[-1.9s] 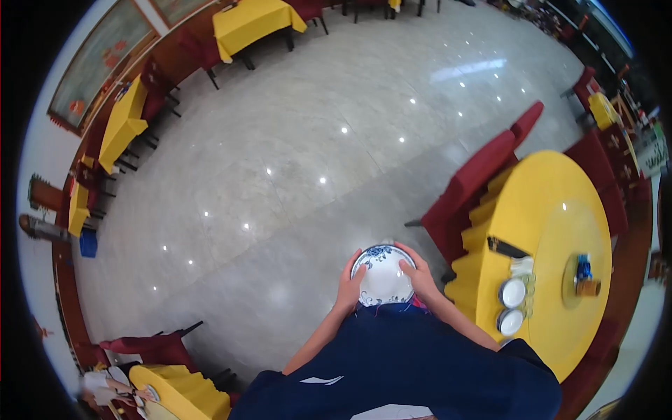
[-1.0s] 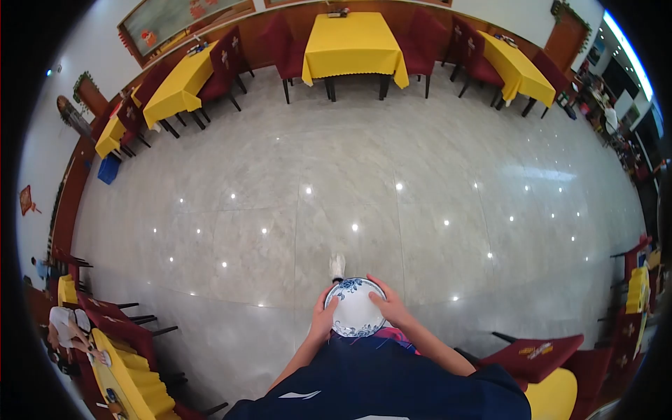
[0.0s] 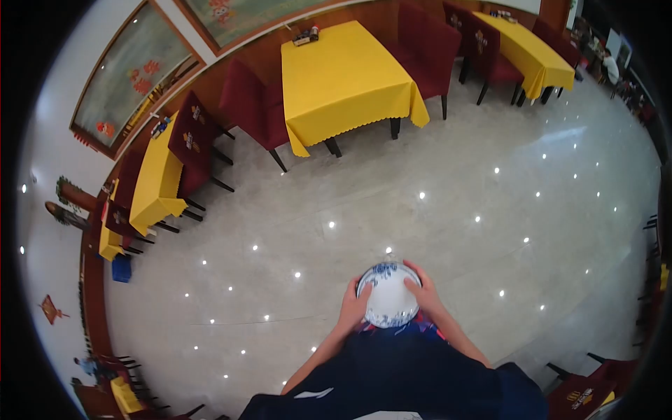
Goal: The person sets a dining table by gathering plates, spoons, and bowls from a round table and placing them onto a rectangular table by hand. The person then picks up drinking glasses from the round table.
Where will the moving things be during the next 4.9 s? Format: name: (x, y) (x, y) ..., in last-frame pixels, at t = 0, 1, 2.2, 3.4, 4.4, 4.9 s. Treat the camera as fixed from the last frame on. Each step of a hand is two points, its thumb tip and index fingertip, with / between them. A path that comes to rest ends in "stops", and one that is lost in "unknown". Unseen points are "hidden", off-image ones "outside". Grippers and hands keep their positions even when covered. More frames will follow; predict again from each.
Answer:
stack of blue-and-white floral plates: (390, 294) (314, 77) (338, 52) (334, 61) hidden hidden
left hand: (369, 287)/(367, 280) (315, 94)/(315, 95) (333, 66)/(331, 66) (338, 144)/(341, 146) (484, 286)/(480, 286) (505, 374)/(500, 373)
right hand: (406, 282)/(405, 265) (333, 81)/(336, 78) (348, 61)/(350, 60) (337, 230)/(341, 234) (371, 328)/(370, 325) (384, 345)/(382, 345)

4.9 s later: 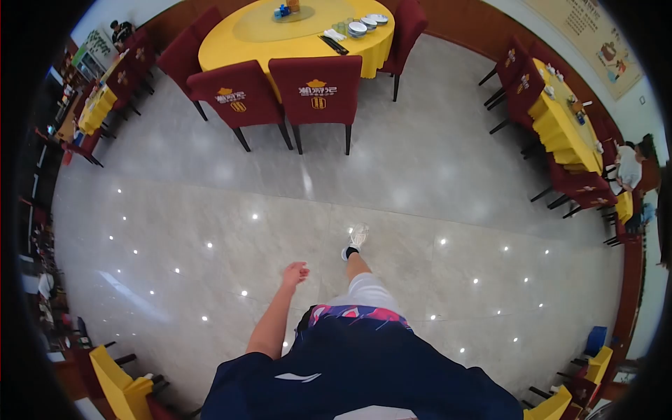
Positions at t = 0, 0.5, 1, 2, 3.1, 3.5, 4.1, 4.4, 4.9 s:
left hand: (302, 265)/(306, 266) (289, 193)/(291, 194) (375, 82)/(377, 84) (372, 36)/(370, 39) (338, 34)/(334, 37) (337, 36)/(336, 39) (338, 32)/(336, 35) (340, 35)/(336, 38) (333, 37)/(335, 42)
right hand: (405, 336)/(406, 334) (426, 204)/(423, 207) (418, 127)/(416, 132) (454, 70)/(452, 74) (418, 44)/(418, 49) (416, 48)/(415, 52) stops

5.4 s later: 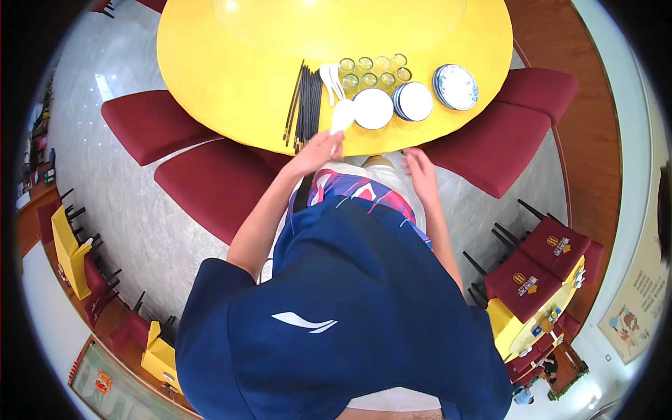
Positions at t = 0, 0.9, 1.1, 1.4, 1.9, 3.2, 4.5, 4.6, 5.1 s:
bunch of white ceramic spoons: (341, 118) (423, 292) (386, 329) (292, 376) (251, 400) (188, 401) (170, 390) stops
left hand: (341, 134)/(339, 151) (393, 259)/(399, 280) (360, 289)/(370, 307) (287, 342)/(302, 351) (249, 382)/(260, 382) (185, 387)/(186, 387) (173, 383)/(174, 380) stops
right hand: (411, 158)/(406, 153) (401, 246)/(394, 256) (367, 279)/(369, 290) (274, 334)/(285, 337) (237, 374)/(247, 377) (185, 387)/(185, 386) (160, 380)/(162, 378) (158, 375)/(160, 373) (169, 371)/(168, 367)

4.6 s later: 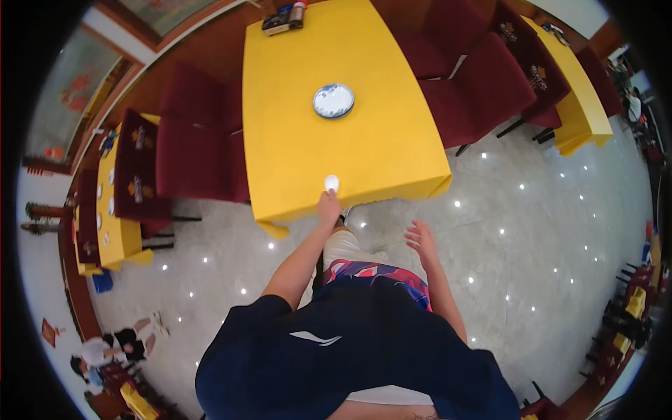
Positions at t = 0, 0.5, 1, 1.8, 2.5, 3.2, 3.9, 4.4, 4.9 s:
bunch of white ceramic spoons: (332, 185) (309, 118) (325, 127) hidden hidden hidden hidden hidden hidden
left hand: (332, 188)/(333, 196) (307, 118)/(304, 123) (324, 119)/(317, 128) (452, 285)/(448, 283) (478, 395)/(476, 392) outside outside outside outside
right hand: (421, 224)/(414, 222) (404, 292)/(409, 286) (385, 304)/(391, 299) (404, 379)/(402, 375) (392, 395)/(392, 390) outside outside outside outside

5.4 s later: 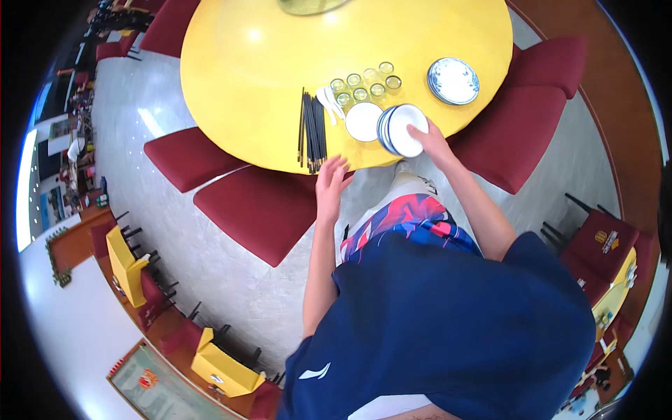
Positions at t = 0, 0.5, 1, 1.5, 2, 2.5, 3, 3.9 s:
stack of white blue-rimmed bowls: (403, 130) (286, 276) (234, 349) (227, 356) (228, 374) (224, 392) (209, 385) (204, 388)
left hand: (334, 170)/(339, 159) (263, 272)/(274, 250) (234, 352)/(228, 340) (232, 359)/(230, 351) (237, 376)/(232, 370) (230, 392)/(227, 389) (213, 386)/(212, 383) (209, 392)/(210, 390)
right hand: (408, 127)/(411, 120) (293, 265)/(299, 250) (232, 340)/(222, 333) (226, 350)/(224, 348) (227, 370)/(228, 370) (223, 388)/(224, 387) (210, 381)/(212, 379) (203, 383)/(204, 381)

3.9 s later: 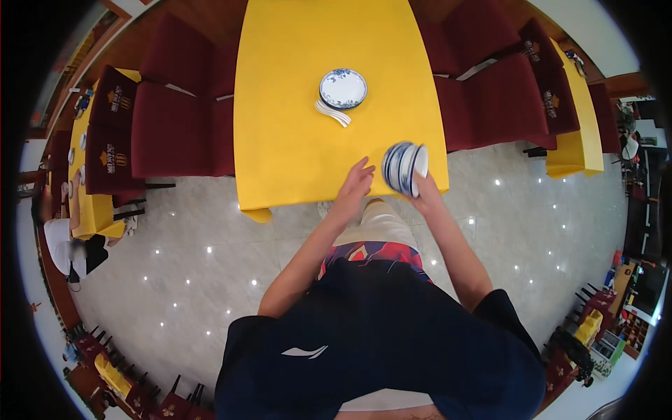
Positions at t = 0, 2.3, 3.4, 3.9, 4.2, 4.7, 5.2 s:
stack of white blue-rimmed bowls: (405, 169) (404, 253) hidden hidden hidden hidden hidden
left hand: (368, 178)/(366, 162) (391, 331)/(390, 326) (390, 411)/(389, 408) outside outside outside outside
right hand: (411, 166)/(409, 158) (309, 374)/(309, 372) outside outside outside outside outside

